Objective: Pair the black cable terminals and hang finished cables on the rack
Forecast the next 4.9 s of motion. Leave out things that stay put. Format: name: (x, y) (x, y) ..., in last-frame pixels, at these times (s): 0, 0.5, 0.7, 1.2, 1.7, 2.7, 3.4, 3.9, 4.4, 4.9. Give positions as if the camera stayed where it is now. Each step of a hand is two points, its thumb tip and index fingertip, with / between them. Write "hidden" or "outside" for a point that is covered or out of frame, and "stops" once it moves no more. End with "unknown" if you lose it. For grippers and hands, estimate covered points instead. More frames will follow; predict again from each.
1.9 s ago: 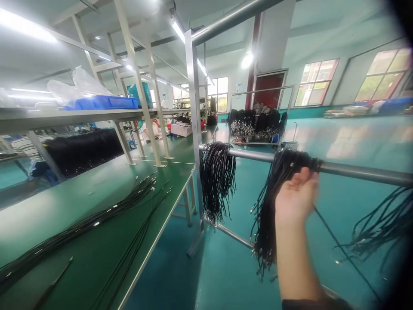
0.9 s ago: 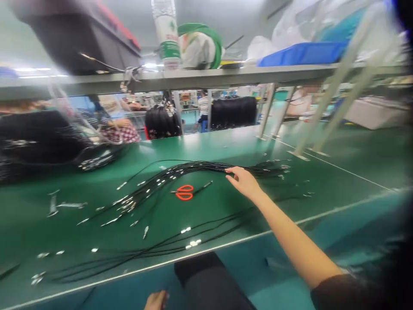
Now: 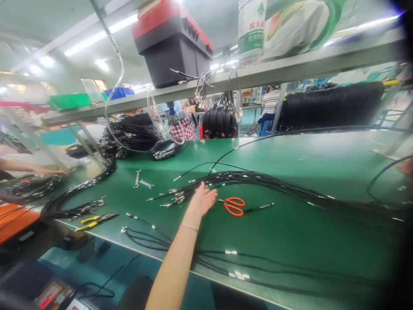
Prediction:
black cable with metal terminals: (303, 130) (238, 265) (239, 268) (286, 240) (248, 249) (264, 257) (269, 262) (269, 269) stops
left hand: (203, 182)/(209, 184) (238, 210)/(233, 221) (244, 219)/(235, 227) (251, 224)/(249, 218) (257, 224)/(263, 231) (245, 211)/(242, 214) (247, 212)/(243, 216) (259, 231)/(255, 234) (262, 232)/(261, 231) (263, 234)/(261, 232)

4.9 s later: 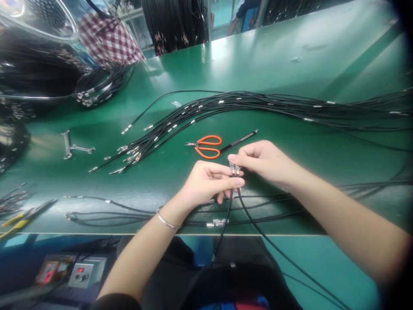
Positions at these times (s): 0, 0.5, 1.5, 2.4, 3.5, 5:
left hand: (247, 183)/(244, 176) (247, 182)/(243, 180) (246, 184)/(245, 178) (246, 186)/(245, 179) (248, 186)/(246, 179) (150, 155)/(163, 169)
right hand: (225, 157)/(246, 171) (224, 160)/(242, 173) (226, 160)/(242, 173) (226, 159)/(245, 173) (227, 157)/(244, 173) (309, 125)/(320, 102)

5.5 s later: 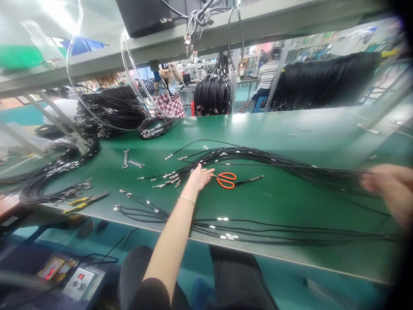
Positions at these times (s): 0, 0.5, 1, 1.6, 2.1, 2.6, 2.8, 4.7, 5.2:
black cable with metal terminals: (284, 165) (258, 235) (257, 233) (248, 229) (238, 231) (237, 232) (238, 232) hidden hidden
left hand: (201, 164)/(210, 167) (220, 185)/(220, 186) (213, 167)/(213, 173) (229, 178)/(228, 182) (234, 185)/(230, 187) (234, 186)/(232, 188) (233, 186)/(232, 188) (226, 183)/(227, 177) (216, 170)/(217, 171)

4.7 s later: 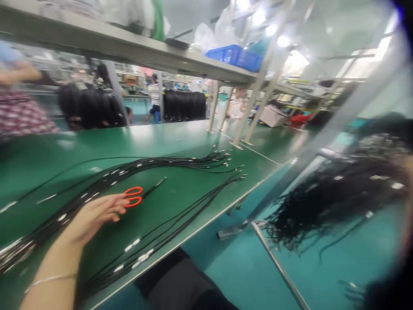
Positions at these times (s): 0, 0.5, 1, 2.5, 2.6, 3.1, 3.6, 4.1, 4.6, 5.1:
black cable with metal terminals: hidden hidden (154, 160) (158, 221) (169, 225) (170, 221) (158, 224) (161, 225) (157, 227) (155, 229)
left hand: (118, 204)/(123, 197) (107, 195)/(112, 195) (102, 195)/(106, 197) (127, 199)/(132, 213) (134, 202)/(136, 212) (147, 214)/(152, 207) (142, 205)/(150, 202) (138, 214)/(143, 211) (124, 198)/(125, 195) (126, 199)/(129, 197)

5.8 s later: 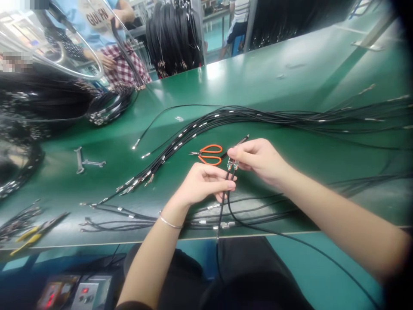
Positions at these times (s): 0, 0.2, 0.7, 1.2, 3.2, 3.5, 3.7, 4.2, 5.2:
black cable with metal terminals: hidden hidden hidden hidden hidden hidden hidden (259, 110) (258, 189)
right hand: (226, 152)/(244, 168) (227, 152)/(243, 167) (224, 154)/(243, 167) (221, 157)/(234, 169) unknown

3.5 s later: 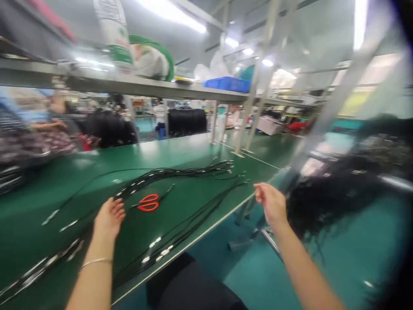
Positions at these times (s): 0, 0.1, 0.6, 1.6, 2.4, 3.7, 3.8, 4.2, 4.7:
black cable with metal terminals: hidden hidden (175, 170) (180, 211) (176, 221) (178, 216) (178, 217) (174, 221) (163, 234)
right hand: (262, 185)/(255, 187) (207, 185)/(206, 182) (170, 167)/(172, 165) (184, 213)/(184, 209) (146, 195)/(149, 198) (147, 198)/(149, 202) (148, 193)/(147, 197) (151, 206)/(154, 210) (146, 225)/(156, 219)

